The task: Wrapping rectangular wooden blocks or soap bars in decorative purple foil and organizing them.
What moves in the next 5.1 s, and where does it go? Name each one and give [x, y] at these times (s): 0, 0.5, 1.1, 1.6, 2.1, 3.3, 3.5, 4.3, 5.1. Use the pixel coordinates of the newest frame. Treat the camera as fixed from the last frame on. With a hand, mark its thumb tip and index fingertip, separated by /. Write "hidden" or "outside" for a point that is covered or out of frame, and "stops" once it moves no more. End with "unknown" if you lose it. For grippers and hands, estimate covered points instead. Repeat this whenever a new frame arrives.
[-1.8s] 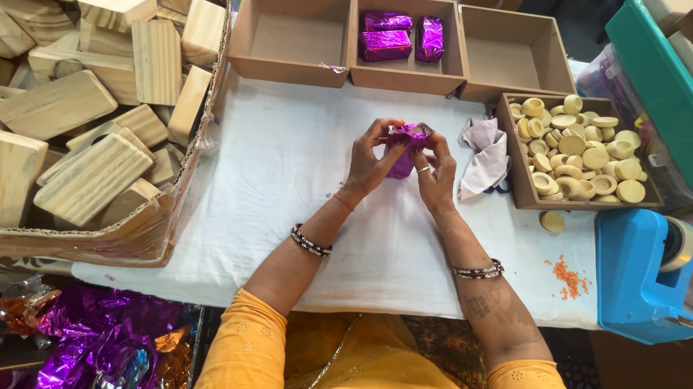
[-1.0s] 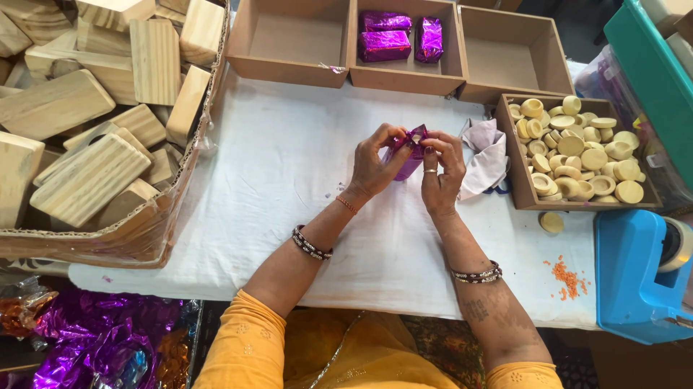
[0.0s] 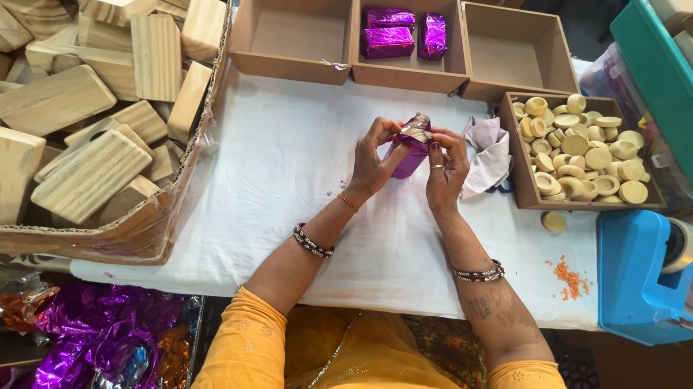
left hand: [409, 143]/[399, 131] [409, 146]/[402, 125] [409, 147]/[417, 139] [406, 144]/[413, 140] [405, 145]/[408, 136] [406, 142]/[412, 137] [411, 146]/[416, 142] [408, 143]/[416, 138] [406, 145]/[422, 135]
right hand: [433, 142]/[430, 137] [422, 149]/[430, 138] [422, 151]/[420, 145] [417, 150]/[419, 142] [427, 150]/[425, 143] [422, 147]/[422, 140] [421, 148]/[424, 145] [424, 147]/[425, 142] [428, 149]/[432, 137]

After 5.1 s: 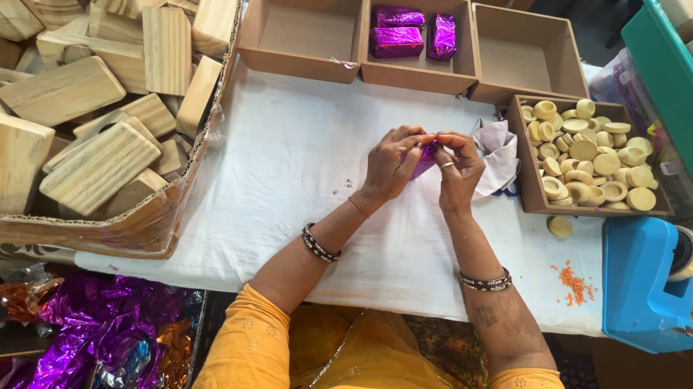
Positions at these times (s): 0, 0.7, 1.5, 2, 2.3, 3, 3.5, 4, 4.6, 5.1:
right hand: [436, 151]/[440, 140] [435, 150]/[432, 142] [436, 151]/[434, 143] [467, 149]/[468, 142] [473, 183]/[472, 173] [666, 310]/[666, 306] outside outside outside outside

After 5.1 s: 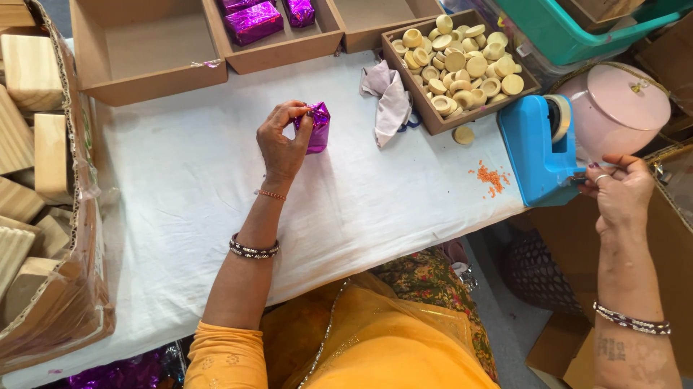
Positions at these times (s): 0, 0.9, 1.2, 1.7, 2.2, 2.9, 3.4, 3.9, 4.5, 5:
piece of clear tape: [586, 164] [583, 180] stops
right hand: [590, 166]/[605, 157] [590, 184]/[606, 184] [581, 185]/[589, 185] [582, 185]/[581, 187] [581, 185]/[580, 190] [589, 182]/[586, 187] [580, 185]/[581, 187] [581, 184]/[580, 186] [583, 180]/[584, 184] [582, 182]/[586, 183]

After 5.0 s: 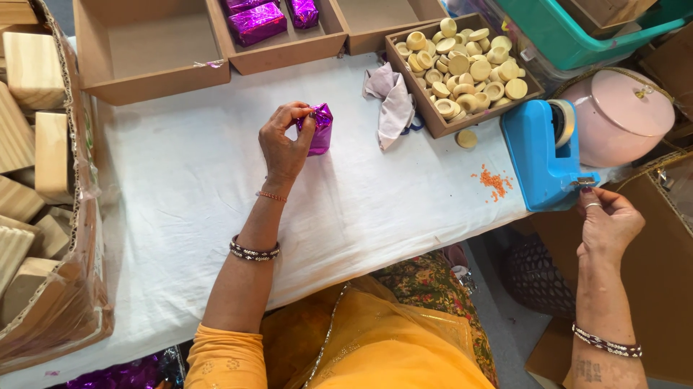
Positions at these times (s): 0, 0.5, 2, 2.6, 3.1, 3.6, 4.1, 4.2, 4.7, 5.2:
purple foil-wrapped block: [317, 129] [315, 128] [315, 133] [315, 132] [313, 127] [314, 123] [299, 119] [300, 118] [314, 118] [308, 116]
piece of clear tape: [586, 188] [556, 186] [321, 117] [316, 118] hidden hidden hidden hidden hidden hidden
left hand: [309, 116]/[311, 112] [308, 116]/[308, 112] [310, 125]/[310, 117] [311, 125]/[306, 121] [304, 123]/[302, 115] [315, 128]/[298, 105] [305, 116]/[277, 87] [295, 108]/[264, 85] [286, 109]/[271, 90] [279, 112]/[275, 99]
right hand: [585, 187]/[590, 189] [555, 189]/[557, 189] [328, 121]/[325, 115] [324, 121]/[327, 110] [331, 106]/[327, 110] [336, 107]/[330, 115] [331, 111]/[324, 112] [330, 110]/[322, 107] [340, 97]/[329, 104] [346, 127]/[333, 86]

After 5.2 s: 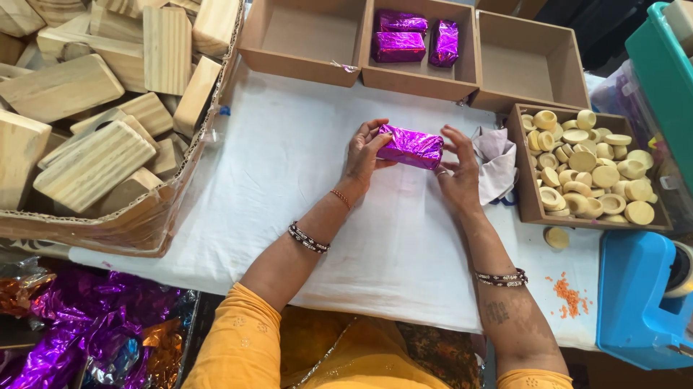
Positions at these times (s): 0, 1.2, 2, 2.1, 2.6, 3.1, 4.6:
purple foil-wrapped block: [410, 147] [431, 137] [408, 148] stops
left hand: [386, 134]/[388, 121] [411, 145]/[398, 111] [407, 163]/[405, 127] stops
right hand: [441, 170]/[447, 130] [452, 149]/[441, 139] [425, 161]/[429, 148] [424, 159]/[428, 149] [428, 158]/[431, 160] [423, 163]/[427, 161] [428, 157]/[433, 158]

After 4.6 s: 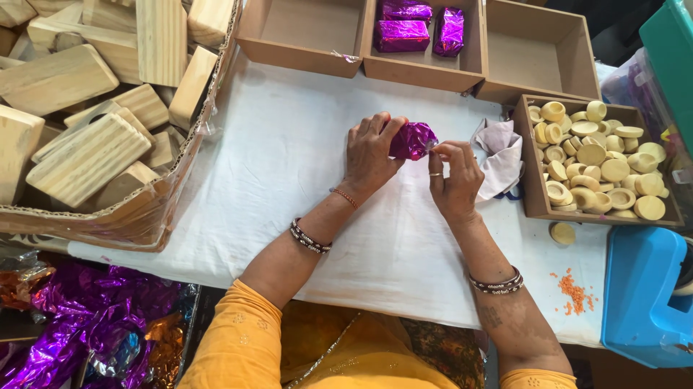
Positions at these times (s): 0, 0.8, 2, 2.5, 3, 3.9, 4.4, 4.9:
purple foil-wrapped block: [412, 142] [419, 152] [418, 157] [420, 156] [422, 154] [424, 151] [401, 137] [411, 130]
left hand: [408, 154]/[405, 121] [413, 163]/[419, 133] [426, 147]/[419, 135] [420, 149]/[423, 143] [424, 148]/[423, 142] [424, 161]/[424, 128] [393, 124]/[385, 108] [389, 120]/[372, 107]
right hand: [432, 151]/[437, 151] [437, 155]/[452, 126] [431, 152]/[431, 142] [434, 150]/[435, 141] [437, 148]/[435, 142] [443, 151]/[447, 135] [433, 150]/[437, 133] [422, 159]/[445, 122]

